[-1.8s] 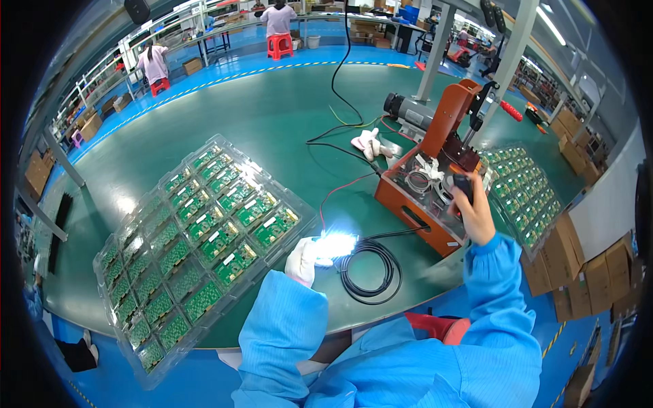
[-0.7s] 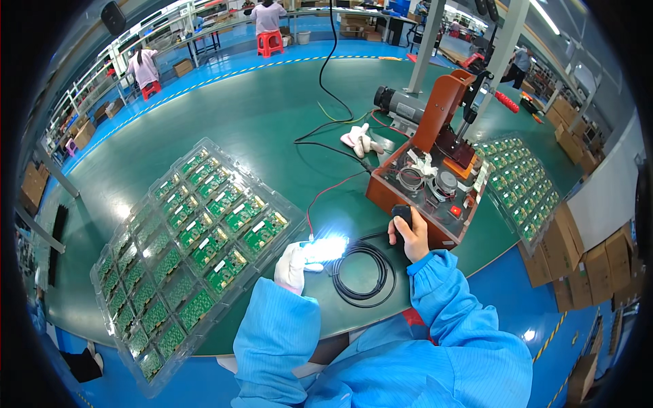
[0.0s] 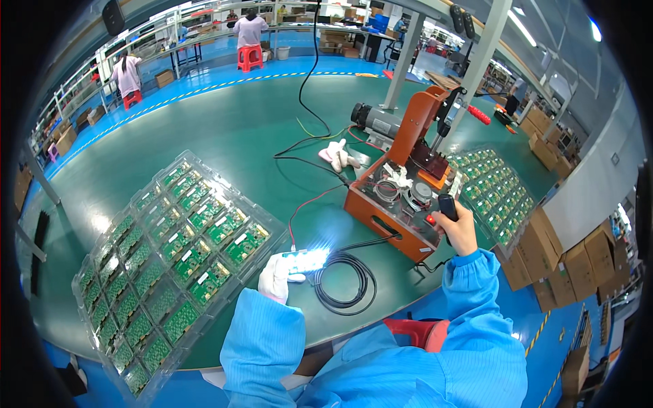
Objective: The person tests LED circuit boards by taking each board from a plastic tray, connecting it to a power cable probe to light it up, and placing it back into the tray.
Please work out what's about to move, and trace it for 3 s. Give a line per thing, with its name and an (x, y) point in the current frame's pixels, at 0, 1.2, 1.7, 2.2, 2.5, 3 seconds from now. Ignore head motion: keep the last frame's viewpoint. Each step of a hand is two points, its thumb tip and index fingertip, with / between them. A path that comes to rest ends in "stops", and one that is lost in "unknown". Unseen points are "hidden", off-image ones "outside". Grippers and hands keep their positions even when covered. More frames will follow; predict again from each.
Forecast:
green LED circuit board: (305, 261) (306, 258) (309, 262) (318, 258) stops
black handheld probe with cable: (447, 208) (401, 165) (347, 217) (345, 224) stops
red power wire with white connector: (292, 216) (294, 215) (297, 219) (302, 207) stops
left hand: (282, 259)/(294, 255) (283, 255)/(295, 251) (282, 261)/(293, 257) (292, 241)/(304, 249) (296, 243)/(307, 248) (298, 242)/(307, 245)
right hand: (435, 214)/(437, 209) (394, 165)/(398, 155) (344, 211)/(338, 212) (342, 202)/(336, 211) stops

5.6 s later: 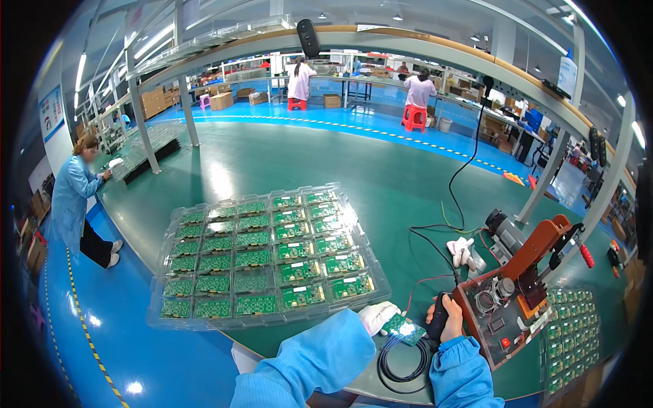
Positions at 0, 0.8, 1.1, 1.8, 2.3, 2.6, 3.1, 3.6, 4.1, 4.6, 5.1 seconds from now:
black handheld probe with cable: hidden (438, 317) (438, 317) (438, 317) (441, 315) (440, 315) (436, 318) (440, 317) (440, 314) (439, 315) (469, 328)
left hand: (394, 307)/(399, 315) (394, 307)/(399, 314) (394, 307)/(399, 314) (397, 305)/(402, 313) (399, 304)/(404, 311) (399, 304)/(404, 311) (392, 308)/(399, 315) (386, 310)/(394, 318) (384, 306)/(391, 314) (392, 313)/(399, 320) (381, 300)/(388, 308)

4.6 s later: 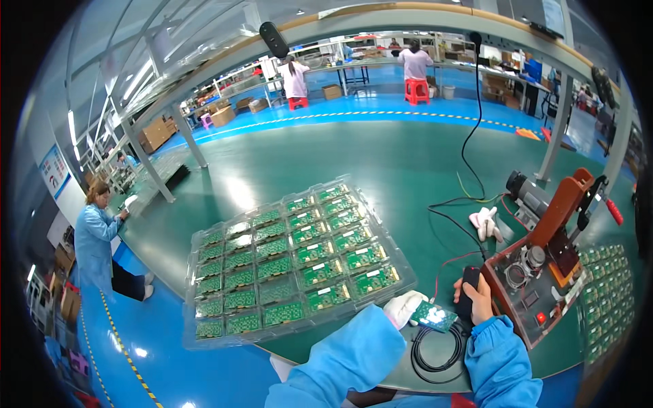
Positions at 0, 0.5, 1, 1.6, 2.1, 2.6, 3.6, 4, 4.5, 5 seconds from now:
green LED circuit board: (435, 316) (426, 308) (431, 311) (433, 317) (421, 310) (307, 274) (277, 282) stops
green LED circuit board: (284, 313) (284, 313) (284, 313) (284, 313) (284, 313) (284, 311) (283, 306) (399, 314) (423, 303) (425, 307)
black handheld probe with cable: (467, 292) (498, 303) (519, 334) (440, 289) (453, 303) (474, 299) (459, 299) (464, 298) stops
red power wire with white connector: (443, 264) (438, 256) (442, 258) (444, 270) (446, 281) (455, 266) (447, 262) (448, 263) (450, 261) (448, 268)
left hand: (419, 296)/(427, 302) (406, 285)/(415, 292) (418, 291)/(424, 295) (426, 316)/(426, 305) (415, 297)/(418, 295) (283, 275)/(290, 270) (288, 310)/(284, 291) (389, 304)/(380, 291) (415, 306)/(410, 281) (416, 309)/(414, 283)
right hand: (467, 281)/(466, 274) (490, 305)/(498, 290) (510, 337)/(526, 325) (434, 290)/(433, 292) (442, 306)/(445, 301) (454, 298)/(458, 299) (443, 301)/(445, 300) (448, 301)/(447, 300) (454, 304)/(452, 305) (450, 307)/(450, 310)

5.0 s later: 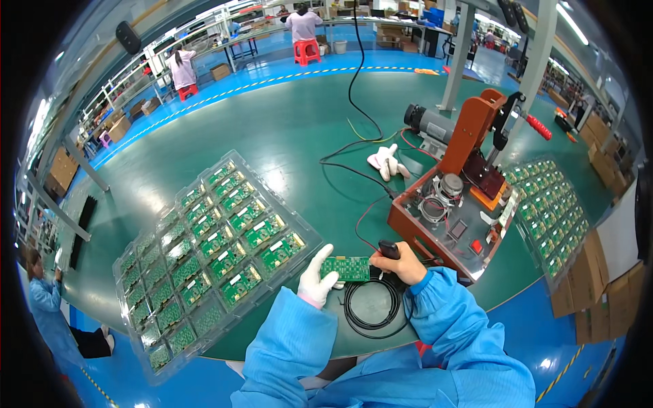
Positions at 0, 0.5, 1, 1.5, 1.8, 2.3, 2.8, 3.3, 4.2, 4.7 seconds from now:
green LED circuit board: (346, 269) (353, 266) (355, 265) (351, 267) (355, 268) (362, 268) (362, 268) (357, 269) (353, 269) (352, 271)
black handheld probe with cable: (389, 251) (388, 228) (356, 237) (355, 249) (353, 251) (355, 248) (384, 248) (472, 263) (472, 204) (396, 224)
red power wire with white connector: (358, 222) (368, 195) (346, 196) (345, 206) (343, 208) (344, 208) (355, 209) (349, 210) stops
left hand: (338, 275)/(328, 246) (342, 268)/(338, 250) (343, 266)/(341, 252) (346, 268)/(346, 254) (350, 268)/(349, 254) (353, 269)/(351, 254) (351, 269)/(350, 254) (346, 268)/(345, 251) (316, 251)/(335, 247) (315, 253)/(334, 249)
right hand: (373, 263)/(375, 265) (367, 238)/(368, 233) (344, 248)/(345, 240) (347, 259)/(350, 250) (354, 260)/(351, 250) (347, 257)/(353, 250) (374, 258)/(376, 236) (464, 270)/(479, 243) (466, 209)/(476, 194) (389, 229)/(386, 226)

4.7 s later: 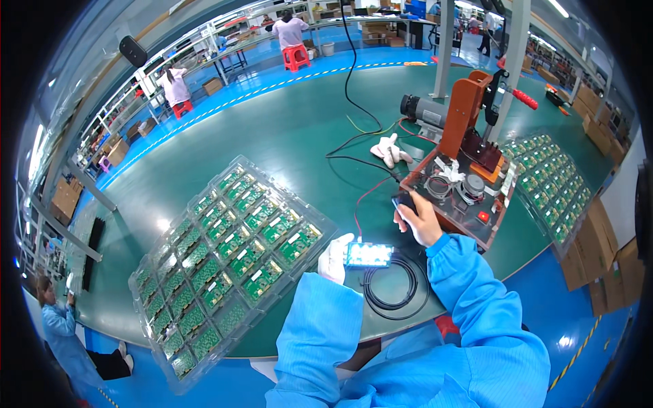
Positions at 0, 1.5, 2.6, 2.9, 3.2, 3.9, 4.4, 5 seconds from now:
black handheld probe with cable: (405, 205) (474, 183) (451, 161) (409, 213) (396, 226) (395, 228) stops
left hand: (331, 242)/(348, 238) (333, 238)/(349, 235) (337, 237)/(350, 234) (344, 238)/(355, 234) (345, 239)/(355, 235) (340, 239)/(351, 235) (345, 240)/(353, 234) (347, 237)/(356, 234)
right hand: (399, 210)/(396, 209) (467, 193)/(474, 171) (449, 173)/(454, 153) (402, 211)/(401, 206) (388, 212)/(386, 213) (391, 205)/(385, 217) stops

